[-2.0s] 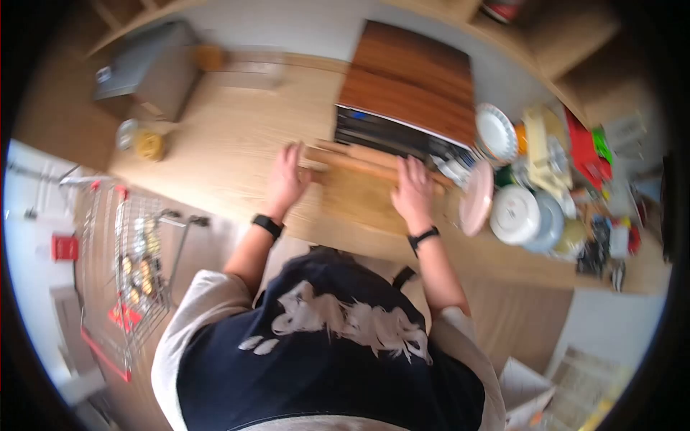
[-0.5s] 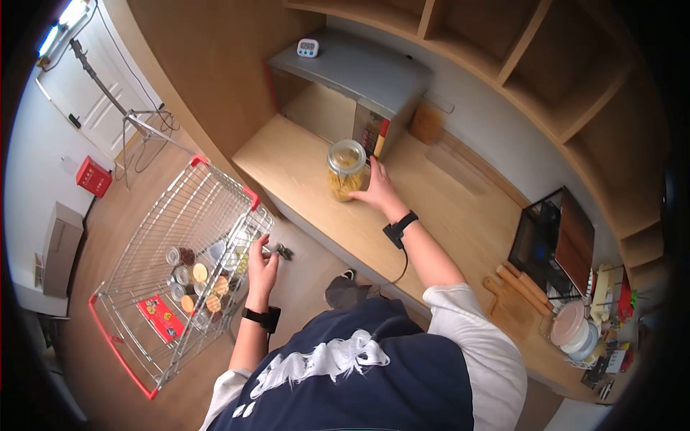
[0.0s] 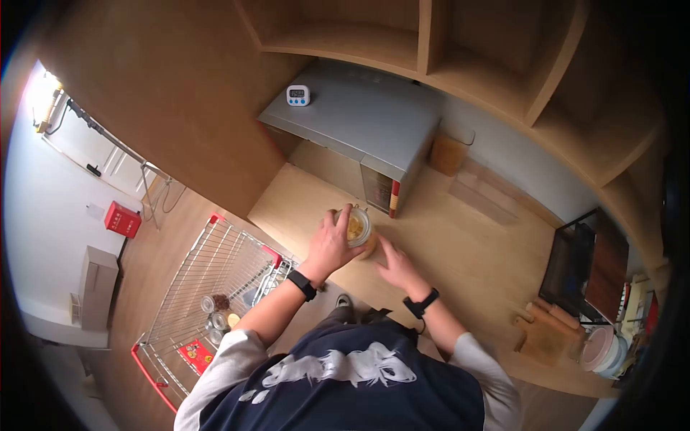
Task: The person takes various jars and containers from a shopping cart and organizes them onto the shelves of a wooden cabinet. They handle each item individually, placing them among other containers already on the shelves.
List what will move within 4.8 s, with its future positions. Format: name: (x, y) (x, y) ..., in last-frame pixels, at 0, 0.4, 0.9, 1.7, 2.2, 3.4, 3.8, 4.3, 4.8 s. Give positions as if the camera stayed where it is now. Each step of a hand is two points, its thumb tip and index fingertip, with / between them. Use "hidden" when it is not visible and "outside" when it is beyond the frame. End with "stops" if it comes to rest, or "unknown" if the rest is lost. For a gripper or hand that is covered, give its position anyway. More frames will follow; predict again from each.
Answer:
tall glass jar of yellow pasta: (357, 231) (313, 220) (287, 10) (282, 11) (294, 9) stops
left hand: (364, 246)/(348, 204) (309, 226)/(301, 168) outside outside outside (278, 10)/outside (206, 248)/(203, 232) (196, 325)/(196, 326) (242, 320)/(228, 315)
right hand: (375, 262)/(382, 231) (439, 290)/(444, 281) (436, 309)/(442, 302) (432, 317)/(436, 312) (431, 315)/(436, 309) (440, 315)/(443, 313) (424, 274)/(428, 287) (371, 273)/(368, 259) (368, 316)/(372, 303)

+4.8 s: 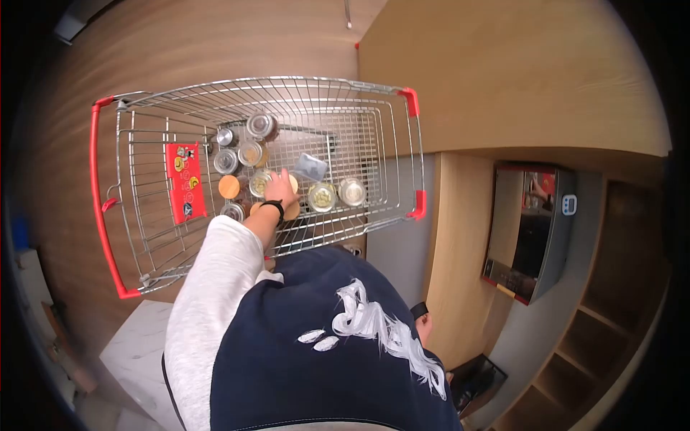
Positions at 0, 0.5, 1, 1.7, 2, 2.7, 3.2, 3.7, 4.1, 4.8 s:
tall wooden-lid jar of red dates: (289, 185) (347, 169) (542, 341) (623, 265) (619, 234) hidden hidden hidden hidden (623, 232)
short wooden-lid jar of dark grains: (291, 210) (291, 210) (291, 210) (291, 210) (291, 210) (291, 210) (294, 208) (296, 205) (315, 181) (592, 325)
left hand: (297, 196)/(285, 174) (324, 176)/(322, 131) (512, 342)/(550, 284) (337, 219)/(337, 201) (280, 223)/(275, 209) (304, 212)/(300, 209) (304, 200)/(297, 193) (304, 210)/(293, 193) (309, 184)/(310, 153) (484, 315)/(519, 281)
right hand: (418, 316)/(425, 308) (432, 309)/(435, 301) (484, 319)/(533, 294) (629, 253)/(630, 256) (624, 222)/(626, 228) (612, 236)/(608, 234) (521, 286)/(527, 277) (455, 352)/(456, 349) (449, 311)/(453, 304) (576, 324)/(602, 316)

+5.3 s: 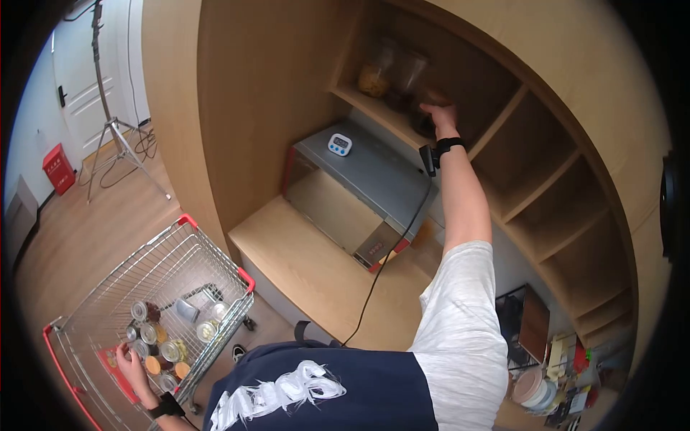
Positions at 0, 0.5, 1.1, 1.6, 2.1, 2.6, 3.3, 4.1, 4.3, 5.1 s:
round clip-top jar of pale nuts: (172, 350) (172, 350) (172, 350) (174, 343) (170, 332) (182, 272) (436, 212) (442, 130) (441, 129) (447, 133)
left hand: (131, 349)/(124, 341) (153, 371)/(152, 370) (162, 329)/(162, 328) (184, 346)/(167, 347) (173, 337)/(158, 327) (178, 287)/(166, 240) (176, 278)/(174, 254) (151, 309)/(148, 299) (155, 307)/(153, 297) (155, 303)/(154, 295)
right hand: (419, 104)/(435, 97) (416, 106)/(434, 106) (375, 210)/(379, 195) (376, 364)/(377, 363) (355, 362)/(356, 363) (245, 300)/(244, 255) (420, 234)/(471, 191) (428, 124)/(471, 126) (427, 127)/(469, 127) (453, 116)/(450, 117)

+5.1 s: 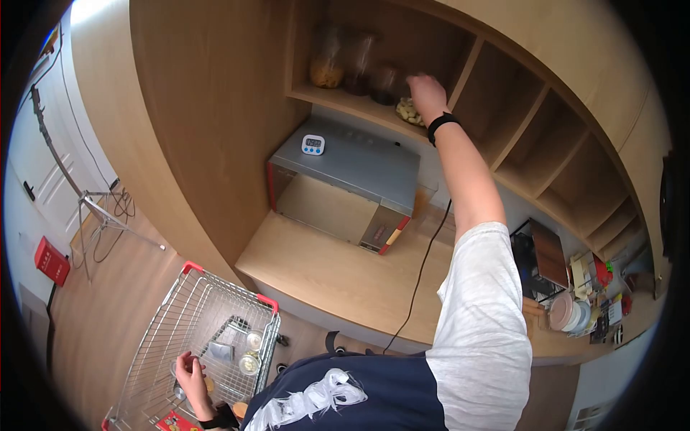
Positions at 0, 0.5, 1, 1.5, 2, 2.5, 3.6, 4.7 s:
clip-top jar of yellow beans: (200, 382) (200, 382) (200, 382) (198, 382) (206, 384) (202, 359) (487, 133) hidden
left hand: (194, 360)/(190, 353) (195, 375)/(192, 371) (184, 399)/(177, 400) (202, 384)/(187, 380) (208, 387)/(191, 382) (204, 371)/(179, 346) (234, 341)/(222, 318) (180, 374)/(178, 372)
right hand: (416, 86)/(413, 87) (425, 82)/(425, 77) (362, 221)/(358, 217) (431, 312)/(432, 313) (415, 328)/(415, 328) (309, 318)/(301, 308) (485, 120)/(504, 109) (465, 109)/(456, 111)

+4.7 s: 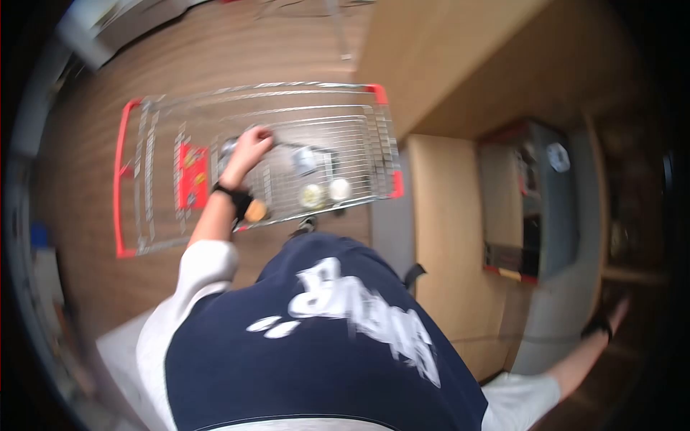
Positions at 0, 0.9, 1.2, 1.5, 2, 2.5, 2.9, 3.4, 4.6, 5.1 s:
large clip-top jar of red dates: hidden (264, 134) (267, 134) (260, 142) (291, 114) (472, 292) (543, 389) (591, 375) (601, 352) hidden
left hand: (269, 139)/(269, 136) (258, 131)/(246, 123) (273, 133)/(254, 121) (266, 141)/(251, 129) (285, 126)/(285, 83) (466, 346)/(531, 293) (489, 369)/(544, 339) (355, 232)/(365, 222) (328, 183)/(333, 181) (279, 145)/(276, 139)
right hand: (630, 290)/(624, 282) (555, 358)/(564, 351) (465, 418)/(467, 417) (471, 394)/(473, 392) (450, 244)/(456, 228) (449, 334)/(537, 314) (538, 403)/(567, 398) (601, 367)/(603, 387) (606, 351)/(612, 366) (564, 369)/(571, 368)

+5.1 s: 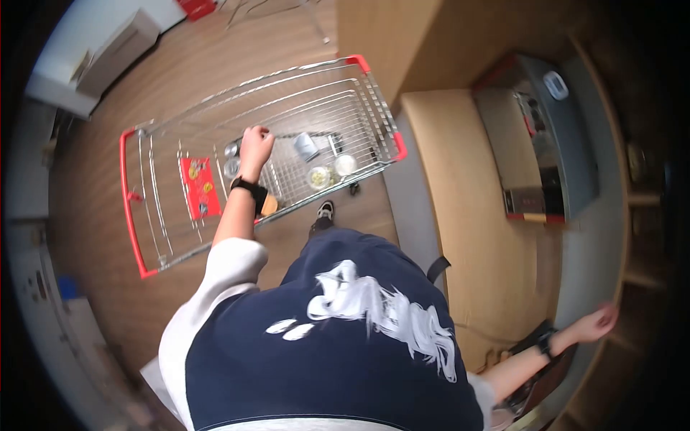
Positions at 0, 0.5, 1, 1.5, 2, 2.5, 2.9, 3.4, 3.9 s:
clip-top jar of pale yellow pieces: (319, 178) (319, 178) (323, 174) (299, 150) (461, 227) (579, 375) (608, 375) (619, 345) (619, 339)
left hand: (271, 134)/(267, 131) (310, 170)/(309, 151) (319, 191)/(327, 167) (294, 158)/(299, 125) (455, 253)/(514, 224) (515, 295)/(553, 275) (431, 218)/(446, 193) (391, 215)/(398, 189) (397, 208)/(403, 177)
right hand: (607, 307)/(615, 305) (486, 328)/(491, 323) (449, 334)/(456, 327) (468, 289)/(478, 278) (447, 266)/(521, 226) (559, 384)/(584, 394) (610, 367)/(608, 390) (620, 340)/(624, 354) (616, 340)/(622, 343)

